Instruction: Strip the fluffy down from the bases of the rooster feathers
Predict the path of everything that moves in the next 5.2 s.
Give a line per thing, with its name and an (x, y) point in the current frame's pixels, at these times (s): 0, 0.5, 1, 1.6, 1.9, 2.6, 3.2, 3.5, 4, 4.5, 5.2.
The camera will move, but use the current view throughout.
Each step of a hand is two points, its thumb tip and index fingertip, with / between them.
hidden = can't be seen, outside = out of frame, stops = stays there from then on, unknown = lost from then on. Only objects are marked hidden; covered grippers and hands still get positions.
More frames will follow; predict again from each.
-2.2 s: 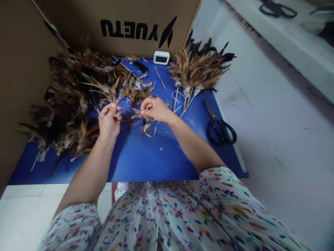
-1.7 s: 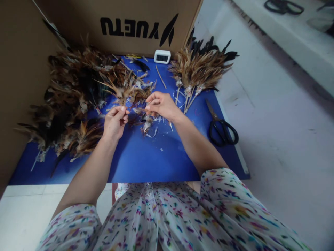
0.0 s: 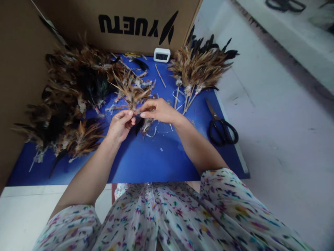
bunch of brown rooster feathers: (132, 98) (134, 99) (134, 99) (134, 99) (134, 99) (131, 97) (115, 93) (115, 93) (120, 94) (133, 99) (133, 99)
single brown feather: hidden hidden hidden hidden hidden hidden hidden (129, 115) (135, 111) (142, 97) hidden
left hand: (135, 112)/(131, 115) (138, 113)/(133, 116) (138, 113)/(134, 117) (138, 113)/(134, 116) (138, 113)/(134, 116) (133, 109)/(131, 113) (119, 102)/(117, 108) (119, 102)/(117, 108) (126, 105)/(122, 110) (138, 114)/(134, 117) (139, 112)/(134, 117)
right hand: (140, 116)/(140, 113) (138, 109)/(138, 111) (138, 107)/(138, 109) (138, 106)/(138, 109) (137, 108)/(139, 112) (136, 107)/(138, 111) (136, 117)/(133, 116) (135, 114)/(134, 115) (143, 114)/(140, 111) (137, 108)/(139, 106) (136, 110)/(135, 108)

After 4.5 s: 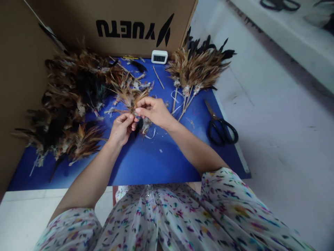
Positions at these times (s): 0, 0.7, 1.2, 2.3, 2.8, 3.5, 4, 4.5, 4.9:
bunch of brown rooster feathers: (131, 102) (131, 102) (131, 102) (94, 95) (114, 96) (124, 100) (127, 100) (133, 101) (133, 102)
single brown feather with gray down: hidden hidden hidden (116, 107) (131, 110) (141, 116) (139, 113) hidden hidden
left hand: (136, 116)/(132, 120) (137, 114)/(133, 120) (137, 115)/(133, 120) (100, 101)/(102, 107) (120, 106)/(117, 111) (127, 111)/(125, 113) (132, 112)/(130, 115) (135, 113)/(132, 118) (136, 113)/(133, 118)
right hand: (135, 110)/(137, 108) (134, 112)/(134, 110) (134, 113)/(133, 112) (120, 107)/(118, 110) (138, 112)/(139, 113) (135, 117)/(135, 113) (134, 114)/(134, 117) (138, 108)/(138, 113) (137, 110)/(138, 114)

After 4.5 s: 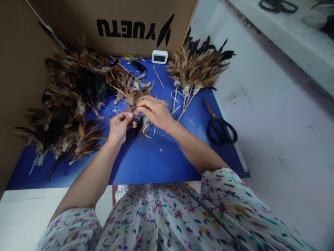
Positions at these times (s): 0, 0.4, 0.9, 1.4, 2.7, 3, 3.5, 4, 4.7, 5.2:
bunch of brown rooster feathers: (133, 100) (133, 101) (134, 100) (136, 100) (121, 96) (128, 99) (133, 100) (133, 100) (131, 93) (133, 92)
slim golden-brown feather tuft: hidden hidden hidden hidden (165, 118) (163, 125) (160, 127) (159, 131) (164, 141) (164, 141)
left hand: (136, 113)/(132, 117) (137, 112)/(133, 117) (137, 114)/(134, 117) (138, 115)/(136, 117) (128, 108)/(121, 112) (132, 109)/(126, 113) (138, 112)/(131, 114) (139, 112)/(132, 115) (136, 102)/(132, 108) (138, 102)/(135, 108)
right hand: (138, 107)/(139, 112) (138, 109)/(138, 113) (137, 111)/(139, 115) (137, 112)/(140, 116) (170, 123)/(169, 126) (170, 127)/(169, 130) (168, 129)/(169, 129) (166, 132)/(164, 131) (173, 117)/(169, 114) (178, 108)/(173, 107)

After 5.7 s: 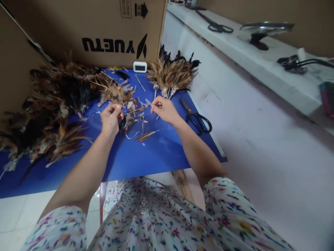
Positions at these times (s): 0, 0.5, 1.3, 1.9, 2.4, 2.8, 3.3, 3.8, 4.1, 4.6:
bunch of brown rooster feathers: (119, 96) (135, 103) (142, 107) (140, 106) (143, 117) (155, 127) (144, 106) (142, 117) (153, 126) (150, 114)
thin white strip: (149, 103) (145, 113) (143, 119) (142, 119) (145, 110) (148, 120) (141, 116) (144, 119) (145, 121) (145, 123)
left hand: (122, 104)/(119, 109) (139, 113)/(133, 116) (142, 115)/(137, 118) (135, 115)/(135, 119) unknown
right hand: (153, 108)/(152, 108) (148, 114)/(148, 115) (146, 117)/(144, 118) (144, 119)/(144, 121) (147, 115)/(147, 118) (148, 115)/(148, 118) (144, 117)/(143, 119) (144, 117)/(143, 120) (147, 117)/(146, 119) (144, 118)/(148, 117)

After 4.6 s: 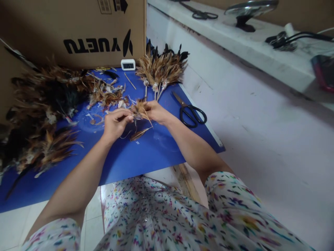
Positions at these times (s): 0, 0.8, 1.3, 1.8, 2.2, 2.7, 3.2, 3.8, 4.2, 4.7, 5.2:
bunch of brown rooster feathers: (140, 110) (137, 105) (136, 103) (136, 102) (135, 105) (134, 105) (132, 106) (134, 111) (135, 114) (137, 120) (135, 120)
left hand: (135, 116)/(132, 120) (129, 113)/(130, 117) (127, 110)/(129, 115) (130, 106)/(134, 115) (133, 113)/(129, 115) (131, 113)/(129, 115) (134, 116)/(133, 117) (137, 118)/(135, 119) (138, 120)/(136, 120) (136, 116)/(132, 118) (135, 113)/(130, 115)
right hand: (135, 115)/(139, 114) (129, 110)/(132, 114) (131, 109)/(140, 113) (131, 109)/(140, 112) (130, 113)/(137, 114) (128, 113)/(136, 115) (132, 113)/(138, 116) (138, 117)/(138, 118) (137, 118)/(137, 120) (137, 119)/(136, 121) (139, 113)/(137, 115)

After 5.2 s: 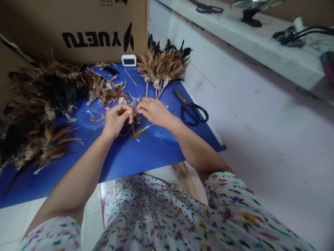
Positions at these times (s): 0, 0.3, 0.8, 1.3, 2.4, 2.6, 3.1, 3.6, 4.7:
left hand: (136, 110)/(131, 112) (137, 113)/(128, 111) (136, 115)/(129, 114) (139, 118)/(135, 120) (140, 118)/(132, 115) (141, 118)/(133, 116) (140, 116)/(131, 115) (137, 117)/(130, 115) (139, 117)/(128, 112)
right hand: (140, 110)/(138, 113) (139, 107)/(139, 110) (136, 108)/(137, 110) (133, 113)/(135, 116) (137, 114)/(136, 117) (137, 115)/(138, 118) (139, 113)/(140, 117) (137, 113)/(138, 118) (140, 115)/(136, 118)

